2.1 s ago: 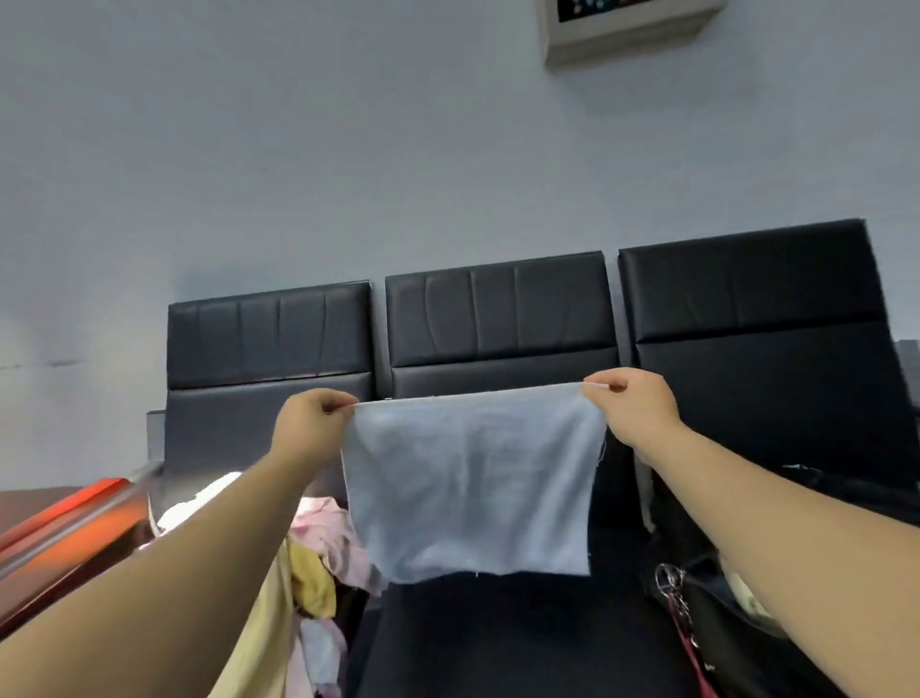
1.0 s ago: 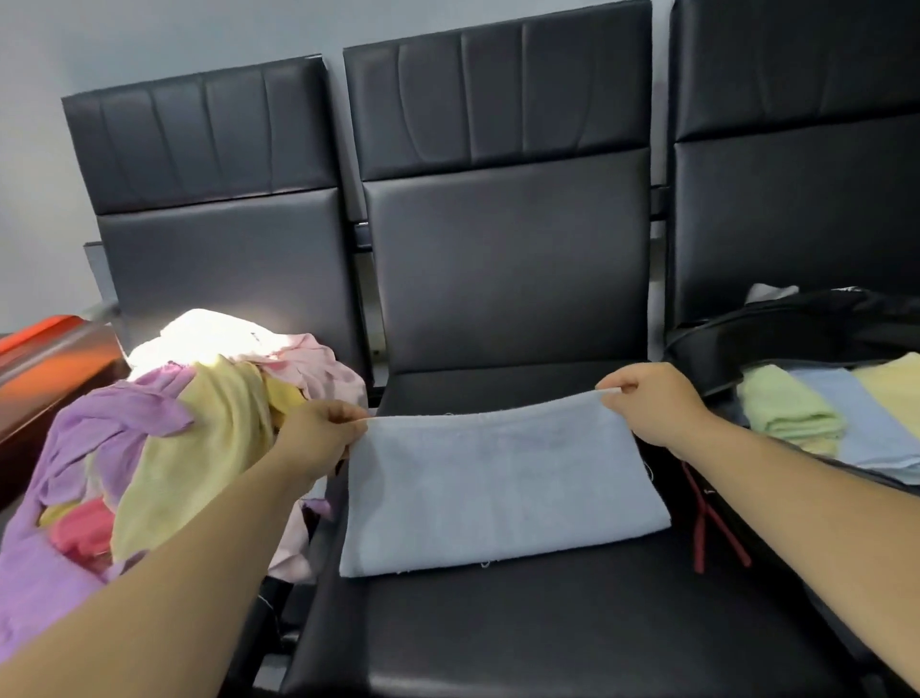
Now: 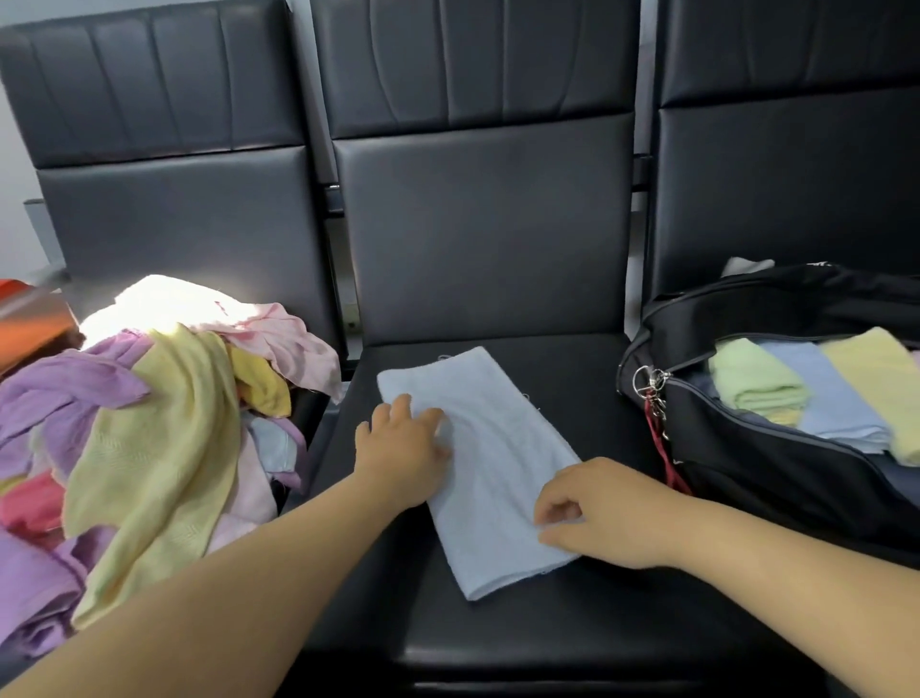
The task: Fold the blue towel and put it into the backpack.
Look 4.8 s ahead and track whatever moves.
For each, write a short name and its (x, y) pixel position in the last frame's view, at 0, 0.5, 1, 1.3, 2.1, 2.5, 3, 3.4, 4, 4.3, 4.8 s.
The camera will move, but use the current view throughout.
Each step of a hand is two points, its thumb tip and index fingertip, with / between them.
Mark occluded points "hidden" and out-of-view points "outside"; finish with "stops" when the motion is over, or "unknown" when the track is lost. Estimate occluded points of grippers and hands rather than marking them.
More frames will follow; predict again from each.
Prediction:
light blue towel: (489, 463) (487, 452) (485, 450) (502, 557) (494, 493) (493, 495) (488, 489) (501, 517) (497, 495) (498, 486) (495, 483)
left hand: (445, 443)/(441, 416) (472, 576)/(508, 552) (428, 479)/(434, 481) (418, 493)/(422, 484) (425, 429)/(429, 427) (441, 442)/(450, 432) (454, 558)/(474, 500) (431, 512)/(441, 490) (423, 464)/(432, 462) (424, 450)/(432, 451) (428, 452)/(436, 448)
right hand: (543, 528)/(535, 515) (557, 546)/(536, 512) (572, 499)/(551, 482) (573, 501)/(553, 482) (541, 434)/(538, 425) (532, 442)/(533, 428) (535, 537)/(508, 504) (547, 497)/(531, 488) (550, 474)/(540, 458) (547, 455)/(539, 456) (538, 446)/(543, 440)

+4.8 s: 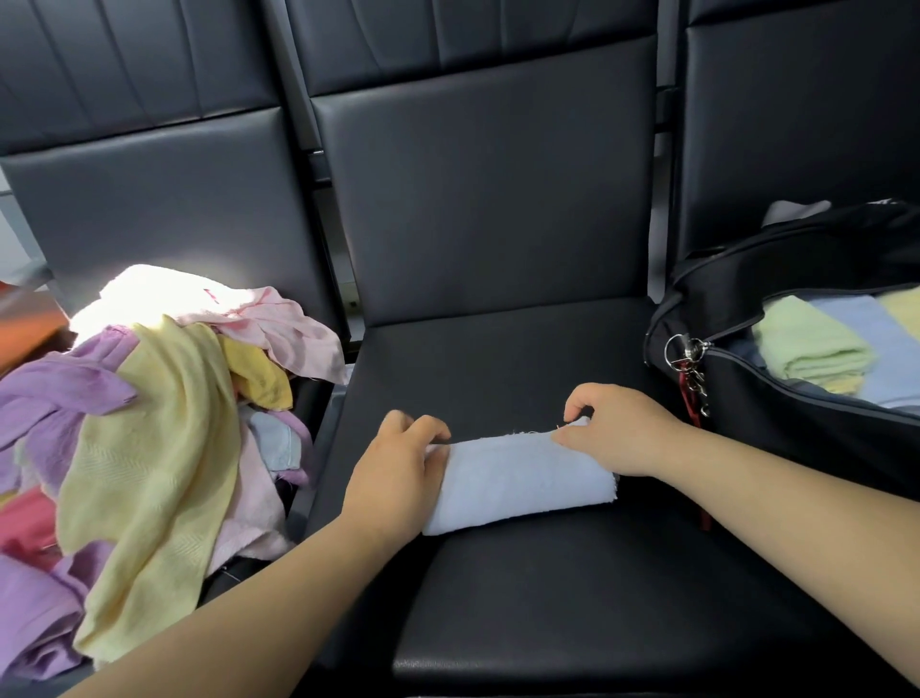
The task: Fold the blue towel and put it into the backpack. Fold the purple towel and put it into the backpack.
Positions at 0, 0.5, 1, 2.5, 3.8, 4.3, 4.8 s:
light blue towel: (515, 478) (529, 527) (530, 544) (855, 343) (868, 321) stops
left hand: (440, 444)/(447, 439) (447, 471)/(472, 473) (465, 505)/(480, 470) (765, 224)/(797, 205) (629, 315)/(638, 260) (186, 445)/(171, 389) (35, 467)/(7, 433)
right hand: (560, 431)/(566, 424) (568, 489)/(508, 498) (530, 548)/(500, 513) (877, 325)/(866, 280) (746, 311)/(734, 250) (319, 416)/(316, 363) (91, 421)/(99, 371)

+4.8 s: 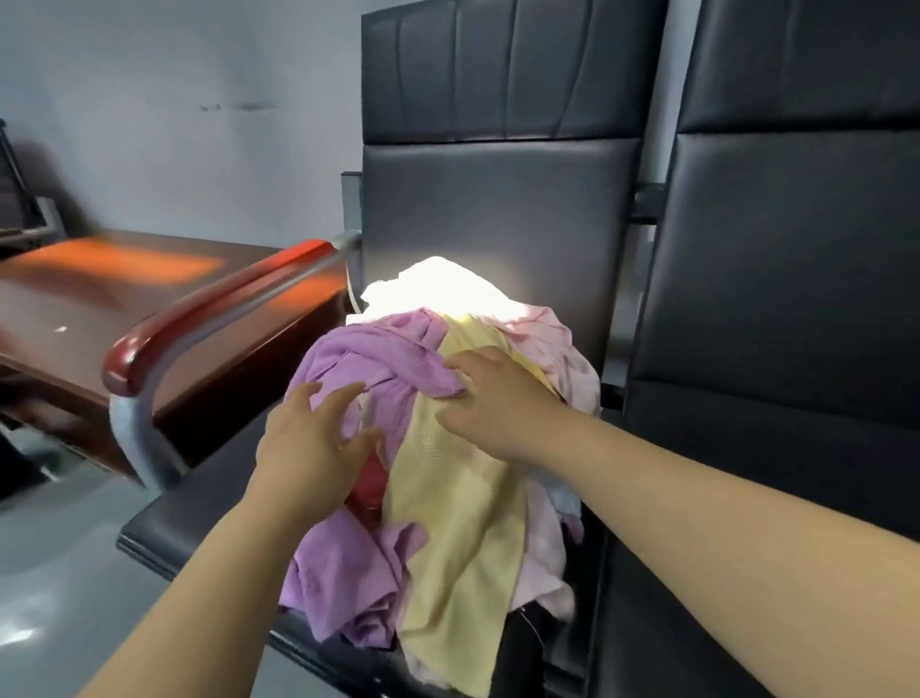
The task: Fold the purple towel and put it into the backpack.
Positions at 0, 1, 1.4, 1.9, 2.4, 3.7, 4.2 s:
purple towel: (367, 367) (449, 420) (771, 658) (769, 640) (817, 634) outside outside
left hand: (379, 431)/(358, 388) (528, 418)/(538, 385) outside (787, 554)/(803, 546) (835, 491)/(880, 511) outside outside
right hand: (442, 407)/(444, 358) (657, 407)/(637, 378) outside outside outside outside outside

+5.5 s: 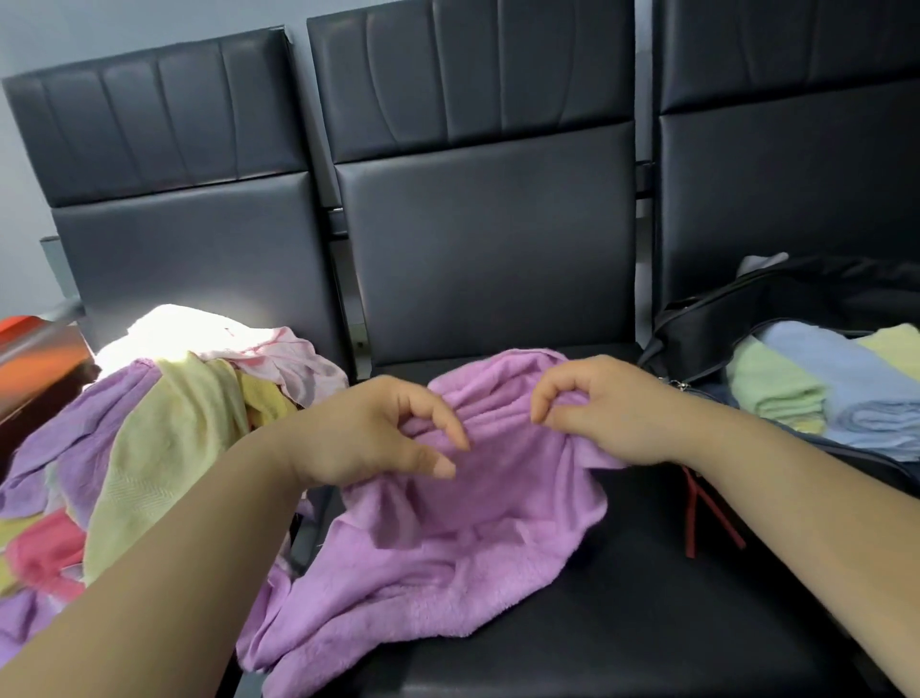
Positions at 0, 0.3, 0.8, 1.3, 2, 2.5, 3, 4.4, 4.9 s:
purple towel: (453, 511) (465, 507) (461, 508) (441, 437) (498, 344) (425, 258) (456, 238) (507, 604) (507, 601)
left hand: (453, 466)/(466, 446) (414, 383)/(436, 392) (418, 415)/(437, 419) (434, 377)/(452, 360) (207, 124)/(267, 53) (261, 51)/(312, 48) (315, 240)/(373, 230) (409, 484)/(431, 474) (387, 458)/(392, 464)
right hand: (545, 419)/(534, 426) (520, 430)/(521, 425) (530, 422)/(526, 414) (577, 296)/(555, 305) (780, 103)/(695, 32) (577, 1)/(494, 37) (609, 196)/(547, 216) (570, 501)/(562, 486) (552, 452)/(567, 469)

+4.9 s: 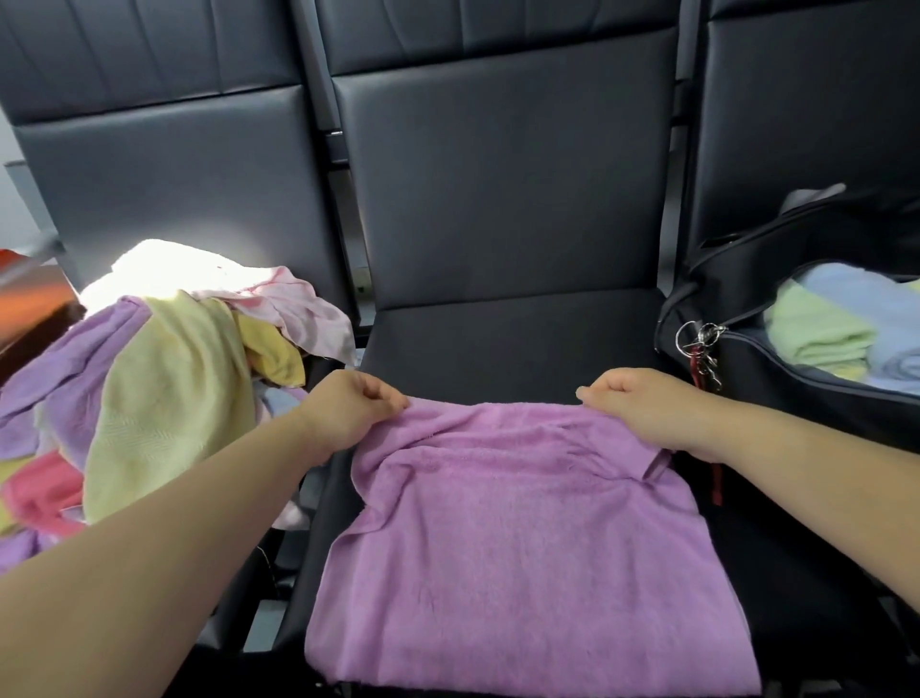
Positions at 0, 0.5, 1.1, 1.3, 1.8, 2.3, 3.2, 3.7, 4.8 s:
purple towel: (525, 544) (528, 543) (525, 535) (526, 536) (522, 537) (524, 534) (518, 536) (486, 404) (513, 502)
left hand: (398, 403)/(403, 408) (399, 407)/(391, 419) (382, 410)/(385, 411) (381, 410)/(386, 414) (379, 415)/(379, 425) (354, 404)/(360, 405) (317, 415)/(333, 410) (287, 272)/(302, 264) (328, 451)/(344, 451)
right hand: (575, 397)/(589, 415) (598, 428)/(604, 417) (626, 402)/(605, 400) (630, 402)/(606, 396) (621, 413)/(606, 401) (607, 375)/(602, 368) (633, 380)/(616, 376) (634, 237)/(615, 225) (663, 415)/(637, 411)

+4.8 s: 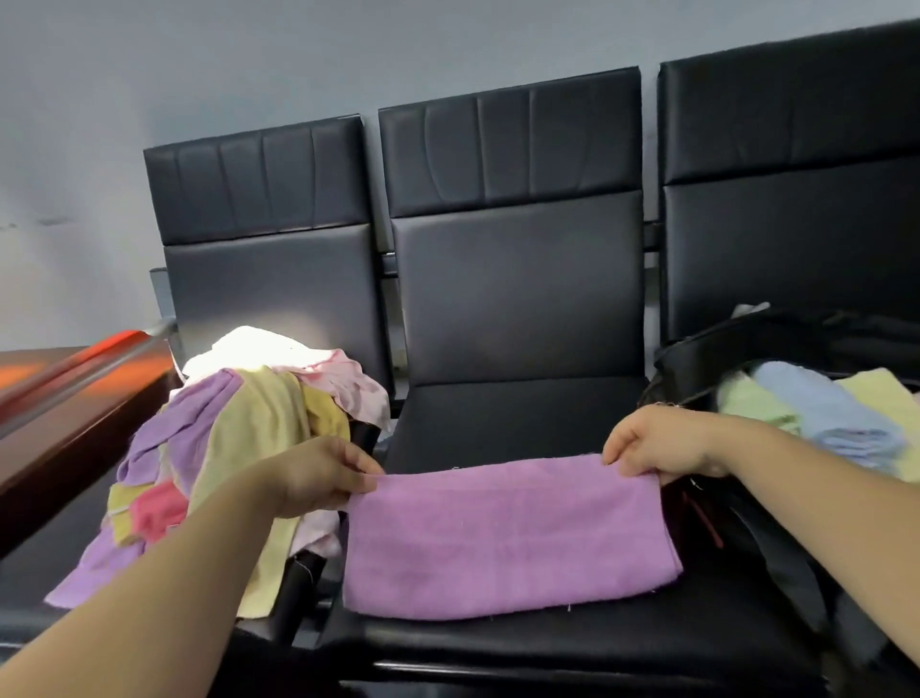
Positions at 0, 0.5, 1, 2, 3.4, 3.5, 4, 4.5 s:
purple towel: (509, 538) (502, 525) (518, 518) (534, 478) (536, 513) (536, 519) (532, 511) (539, 521)
left hand: (370, 490)/(383, 489) (391, 468)/(396, 458) (498, 520)/(496, 497) (492, 564)/(520, 532) (474, 437)/(479, 428) (474, 445)/(476, 433) (506, 561)/(517, 523) (498, 549)/(505, 498)
right hand: (629, 475)/(609, 471) (581, 453)/(573, 440) (583, 494)/(573, 487) (572, 589)/(561, 535) (576, 444)/(575, 432) (574, 447)/(578, 436) (560, 577)/(545, 544) (568, 518)/(552, 506)

